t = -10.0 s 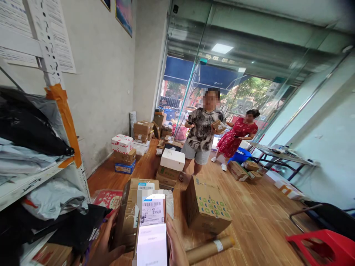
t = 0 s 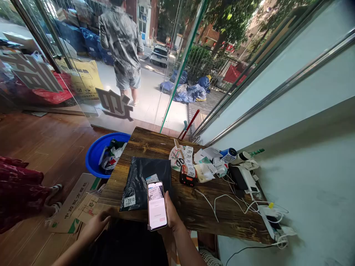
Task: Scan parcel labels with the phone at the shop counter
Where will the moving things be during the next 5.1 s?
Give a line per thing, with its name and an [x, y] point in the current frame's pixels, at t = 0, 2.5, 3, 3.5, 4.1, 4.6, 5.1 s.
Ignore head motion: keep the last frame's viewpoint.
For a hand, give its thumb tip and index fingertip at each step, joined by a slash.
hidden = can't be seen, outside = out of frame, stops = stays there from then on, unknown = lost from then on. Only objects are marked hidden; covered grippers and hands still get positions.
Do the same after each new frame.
smartphone: [157, 205] outside outside hidden hidden hidden hidden
right hand: [167, 190]/[151, 193] outside outside unknown

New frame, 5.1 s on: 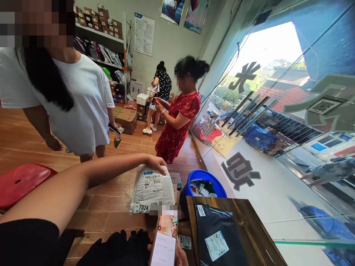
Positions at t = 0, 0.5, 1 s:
smartphone: [163, 234] [158, 220] [156, 219]
white mailer bag with 7024 sticker: [153, 191] [146, 183] [145, 182]
left hand: [165, 178]/[163, 175] [165, 172]/[162, 172] [163, 170]/[160, 171]

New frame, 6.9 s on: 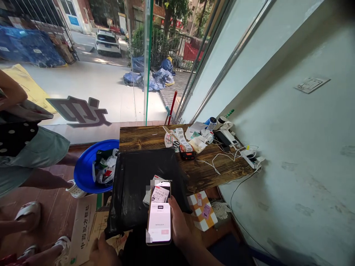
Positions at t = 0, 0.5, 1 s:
smartphone: [160, 212] [160, 219] [191, 218]
right hand: [167, 198]/[162, 198] [165, 206]/[162, 199] [201, 203]/[184, 204]

